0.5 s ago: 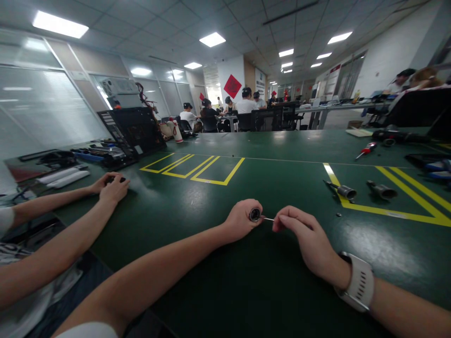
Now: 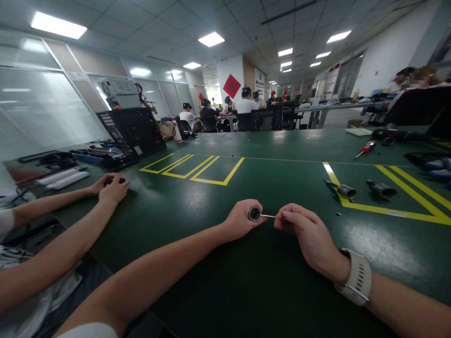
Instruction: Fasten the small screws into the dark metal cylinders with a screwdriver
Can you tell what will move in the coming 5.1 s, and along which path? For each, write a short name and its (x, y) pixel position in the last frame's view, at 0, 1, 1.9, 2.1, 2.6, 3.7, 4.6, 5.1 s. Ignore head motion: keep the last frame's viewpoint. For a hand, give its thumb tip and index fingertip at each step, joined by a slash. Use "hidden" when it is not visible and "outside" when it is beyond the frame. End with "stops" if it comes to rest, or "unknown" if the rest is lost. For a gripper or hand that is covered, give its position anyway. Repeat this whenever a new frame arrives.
purple-handled screwdriver: (278, 217) (283, 218) (285, 221) (285, 221) (275, 219) (283, 224) (289, 230) (289, 231)
right hand: (283, 212)/(279, 221) (284, 210)/(283, 219) (289, 213)/(286, 221) (290, 214)/(286, 221) (281, 216)/(274, 221) (279, 223)/(270, 224) (287, 224)/(281, 237) (284, 226)/(279, 238)

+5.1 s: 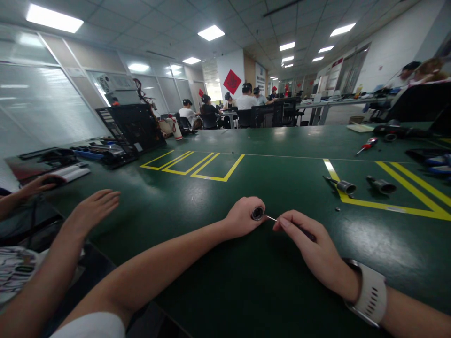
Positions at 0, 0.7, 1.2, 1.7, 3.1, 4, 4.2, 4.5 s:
purple-handled screwdriver: (288, 225) (285, 241) (294, 223) (291, 217) (285, 217) (286, 212) stops
dark metal cylinder: (257, 213) (266, 220) (260, 215) (260, 210) (262, 212) (260, 209) (261, 211) (262, 212)
right hand: (282, 220)/(278, 232) (273, 234)/(273, 247) (288, 216)/(288, 233) (286, 210)/(284, 223) (285, 212)/(281, 224) (292, 204)/(288, 213) (291, 206)/(285, 214) (292, 207)/(289, 215)

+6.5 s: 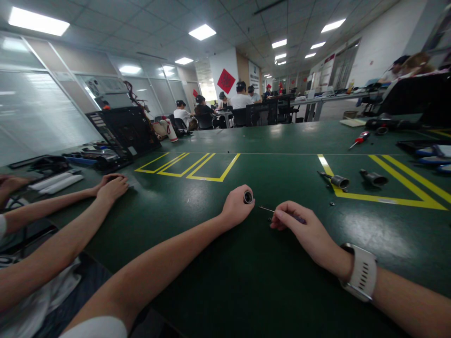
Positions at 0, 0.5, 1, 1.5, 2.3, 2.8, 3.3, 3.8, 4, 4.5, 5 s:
purple-handled screwdriver: (283, 214) (286, 205) (279, 222) (272, 235) (282, 222) (278, 210) (284, 203) (285, 208) (281, 211) (267, 195) (264, 197)
dark metal cylinder: (248, 197) (248, 197) (253, 204) (254, 206) (256, 209) (260, 212) (251, 199) (250, 208) stops
left hand: (253, 201)/(251, 198) (253, 200)/(252, 198) (257, 207)/(257, 205) (257, 209)/(257, 208) (260, 212)/(260, 209) (259, 212)/(261, 211) (252, 201)/(253, 200) (259, 221)/(258, 211) (259, 229)/(262, 215) (246, 223)/(256, 205) (247, 220)/(256, 206)
right hand: (277, 211)/(274, 220) (280, 206)/(272, 208) (271, 221)/(266, 228) (266, 234)/(262, 238) (273, 220)/(271, 230) (280, 207)/(276, 217) (285, 200)/(282, 208) (275, 212)/(274, 211) (271, 232)/(271, 216) (258, 214)/(262, 202) (262, 206)/(259, 207)

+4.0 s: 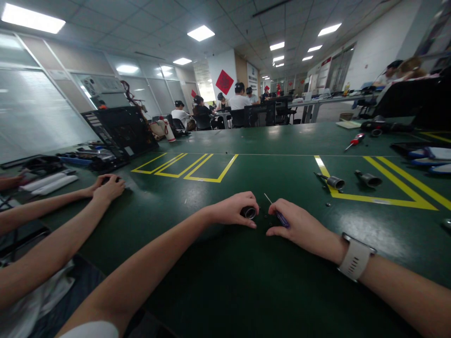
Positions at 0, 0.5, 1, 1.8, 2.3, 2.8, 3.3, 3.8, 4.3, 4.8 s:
purple-handled screwdriver: (278, 212) (264, 196) (261, 198) (281, 193) (288, 198) (296, 200) (304, 207) (291, 236) (285, 246) (299, 230)
dark metal cylinder: (249, 212) (246, 211) (247, 211) (249, 208) (255, 186) (250, 195) (251, 199) (254, 206) (252, 209) (250, 209)
left hand: (256, 230)/(259, 216) (243, 225)/(253, 206) (245, 221)/(253, 207) (250, 214)/(255, 206) (253, 187)/(253, 180) (250, 199)/(249, 188) (252, 202)/(252, 190) (259, 209)/(256, 196) (257, 210)/(256, 200) (254, 207)/(254, 199)
right hand: (268, 234)/(268, 217) (255, 216)/(259, 203) (259, 207)/(256, 208) (272, 195)/(271, 196) (276, 193)/(279, 205) (280, 199)/(289, 214) (293, 200)/(294, 213) (279, 233)/(274, 238) (273, 240)/(269, 246) (282, 225)/(280, 233)

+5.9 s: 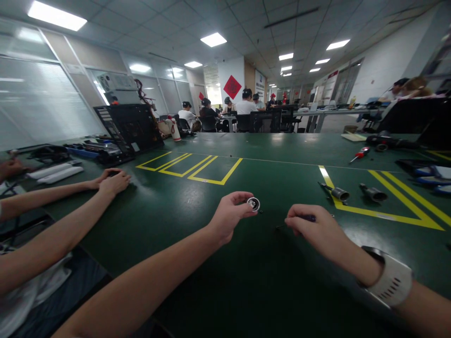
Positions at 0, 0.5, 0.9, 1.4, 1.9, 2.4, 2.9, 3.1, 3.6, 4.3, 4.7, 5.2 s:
purple-handled screwdriver: (300, 219) (294, 237) (291, 239) (287, 244) (291, 211) (287, 212) (299, 221) (299, 226) (283, 238) (286, 246) (277, 225) (329, 179)
dark metal cylinder: (253, 204) (259, 210) (260, 214) (257, 217) (245, 200) (249, 202) (253, 204) (255, 206) (256, 207) (254, 213) (272, 227) (321, 181)
left hand: (255, 208)/(254, 197) (260, 212)/(259, 202) (262, 213)/(265, 204) (261, 212)/(265, 206) (246, 198)/(246, 191) (248, 202)/(249, 194) (251, 205)/(252, 196) (253, 207)/(254, 196) (257, 210)/(255, 198) (256, 212)/(254, 205) (272, 235)/(272, 214) (274, 224)/(269, 204)
right hand: (287, 218)/(289, 230) (284, 235)/(280, 243) (282, 236)/(277, 242) (279, 242)/(273, 248) (283, 205)/(280, 212) (279, 207)/(277, 217) (288, 214)/(289, 230) (289, 222)/(285, 233) (275, 237)/(269, 242) (279, 247)/(271, 250) (276, 236)/(266, 224) (312, 183)/(318, 175)

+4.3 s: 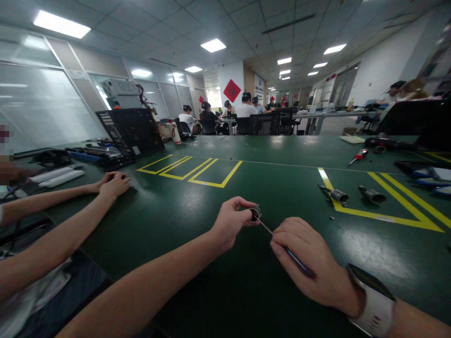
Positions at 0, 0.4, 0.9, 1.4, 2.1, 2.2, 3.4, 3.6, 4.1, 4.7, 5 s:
purple-handled screwdriver: (285, 248) (277, 227) (328, 181) (369, 188) (345, 187) (341, 188) (300, 205) (281, 216) (277, 219) (287, 203) (306, 216)
dark metal cylinder: (254, 215) (271, 229) (320, 183) (361, 189) hidden hidden (351, 192) stops
dark metal cylinder: (338, 196) (338, 196) (338, 196) (338, 196) (338, 196) (334, 194) (294, 208) (275, 219) (267, 221) (266, 221) (260, 211)
left hand: (256, 214)/(254, 207) (272, 237)/(272, 216) (274, 226)/(268, 206) (275, 232)/(274, 218) (276, 235)/(276, 221) (276, 235)/(276, 221) (278, 237)/(279, 224) (273, 232)/(272, 221) (272, 231)/(272, 213) (272, 227)/(272, 215) (264, 214)/(260, 204)
right hand: (278, 249)/(270, 252) (275, 238)/(265, 227) (311, 185)/(316, 177) (350, 188)/(361, 185) (337, 187)/(340, 183) (332, 189)/(334, 184) (296, 217)/(291, 204) (278, 229)/(272, 216) (273, 234)/(266, 214) (281, 210)/(276, 198) (295, 199)/(300, 222)

